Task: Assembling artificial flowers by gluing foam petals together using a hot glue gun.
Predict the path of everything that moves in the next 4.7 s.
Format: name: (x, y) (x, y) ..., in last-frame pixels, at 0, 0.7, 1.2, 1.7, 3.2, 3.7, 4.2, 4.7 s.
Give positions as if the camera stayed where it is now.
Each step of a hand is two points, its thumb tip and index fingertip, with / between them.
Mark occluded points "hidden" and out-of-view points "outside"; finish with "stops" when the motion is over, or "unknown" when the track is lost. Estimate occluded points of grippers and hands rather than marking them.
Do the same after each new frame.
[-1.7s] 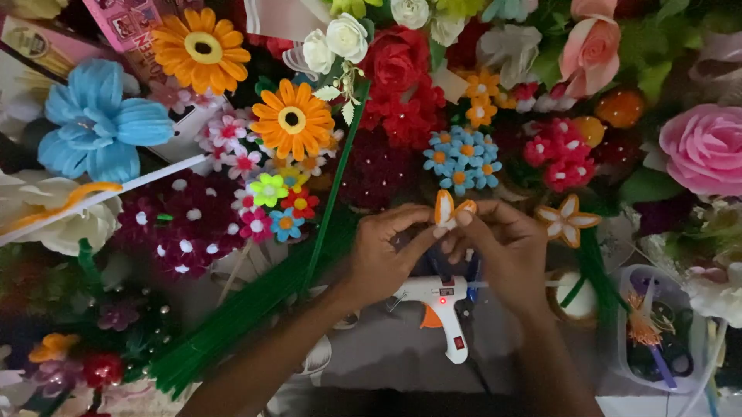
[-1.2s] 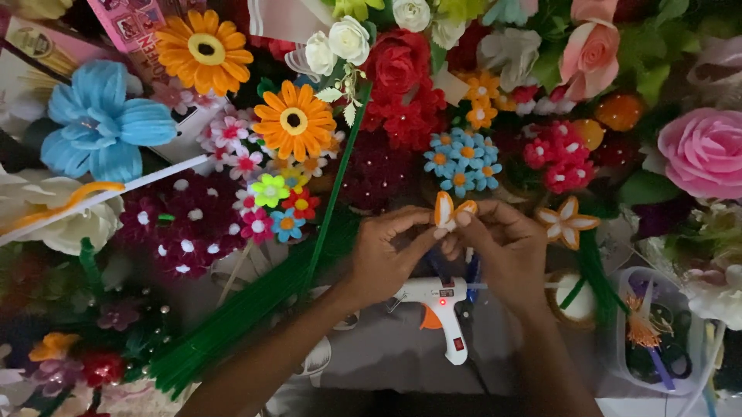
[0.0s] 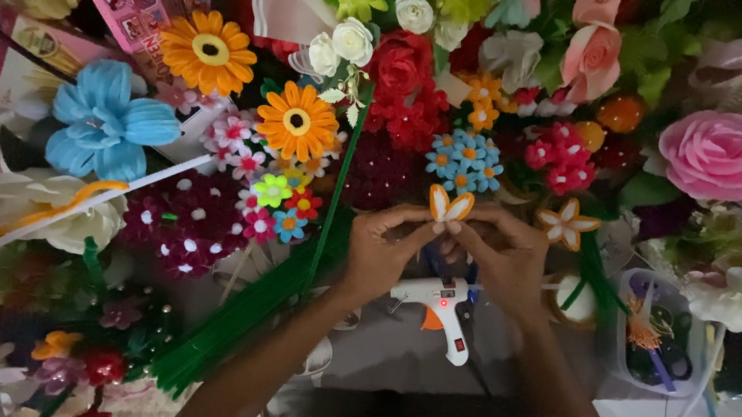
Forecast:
left hand: (433, 222)/(443, 230) (449, 230)/(439, 205) (438, 219)/(439, 209) (443, 220)/(444, 211) (439, 223)/(441, 211) stops

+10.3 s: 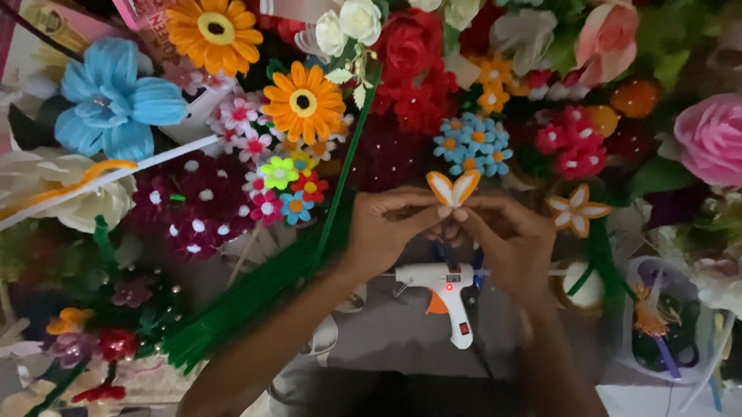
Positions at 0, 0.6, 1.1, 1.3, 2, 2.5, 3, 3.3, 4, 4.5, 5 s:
orange and white two-petal piece: (452, 190) (444, 225) (443, 227) stops
orange and white three-petal piece: hidden hidden hidden hidden (460, 186) (442, 183) (439, 183) (437, 182) (439, 181) (445, 195) (444, 194)
left hand: (447, 206)/(446, 196) (412, 183)/(420, 179) (416, 188)/(416, 183) (422, 194)/(422, 188) (441, 216)/(453, 194) (432, 213)/(441, 192) (433, 210)/(440, 194) (429, 210)/(438, 194) (431, 207)/(439, 188) (444, 222)/(448, 205) (443, 222)/(444, 210)
right hand: (448, 211)/(455, 203) (459, 243)/(458, 232) (408, 220)/(418, 228) (397, 221)/(399, 213) (467, 191)/(466, 199) (455, 187)/(458, 197) (368, 313)/(369, 307) (357, 312)/(360, 298) (409, 311)/(413, 311) (460, 215)/(466, 212) (453, 212)/(459, 208)

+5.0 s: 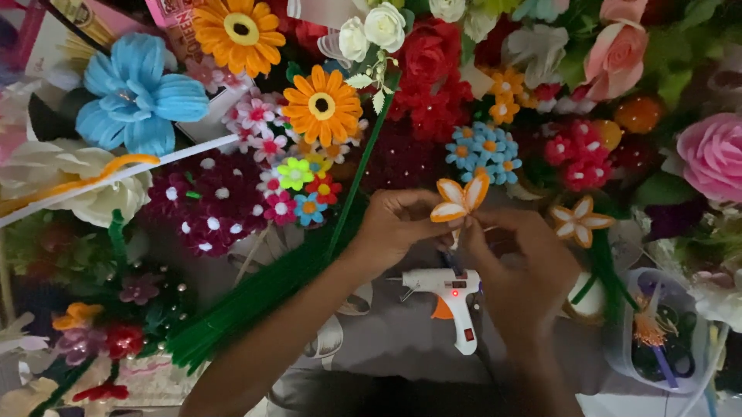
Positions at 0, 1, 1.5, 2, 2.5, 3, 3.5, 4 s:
right hand: (471, 217)/(477, 213) (470, 230)/(474, 215) (466, 234)/(471, 218) (467, 236)/(467, 221) (469, 236)/(471, 221) (477, 224)/(477, 218) stops

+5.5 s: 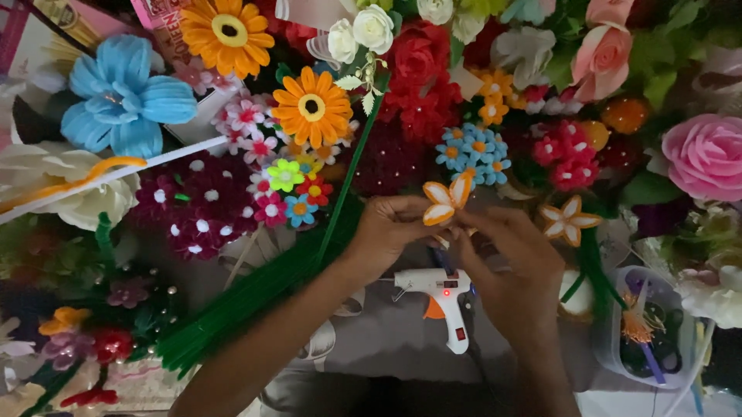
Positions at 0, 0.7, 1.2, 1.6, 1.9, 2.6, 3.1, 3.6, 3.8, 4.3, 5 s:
left hand: (443, 225)/(447, 208) (445, 221)/(450, 204) (451, 225)/(454, 216) stops
right hand: (457, 233)/(460, 212) (455, 241)/(455, 210) (467, 230)/(467, 216) (469, 227)/(478, 221) (469, 228)/(475, 222) (479, 230)/(482, 230) (443, 323)/(462, 323) (497, 273)/(509, 270) (480, 245)/(488, 246) (507, 229)/(503, 228) (475, 241)/(492, 260)

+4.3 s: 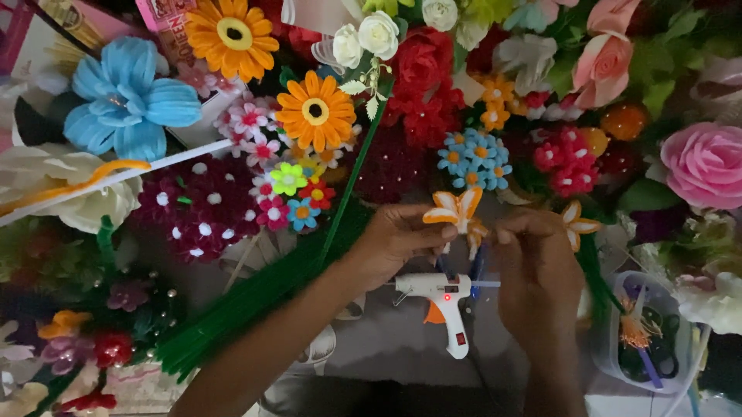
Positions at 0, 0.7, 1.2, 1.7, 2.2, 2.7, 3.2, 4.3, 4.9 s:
white hot glue gun: (445, 300) (445, 300) (445, 300) (445, 300) (445, 300) (445, 300) (445, 300) (442, 299) (535, 331)
right hand: (507, 230)/(503, 230) (476, 243)/(492, 261) (489, 244)/(496, 239) (503, 280)/(518, 271) (473, 232)/(480, 216) (468, 228)/(473, 222) (468, 223)/(476, 223) (441, 323)/(455, 323) (520, 354)/(544, 309)

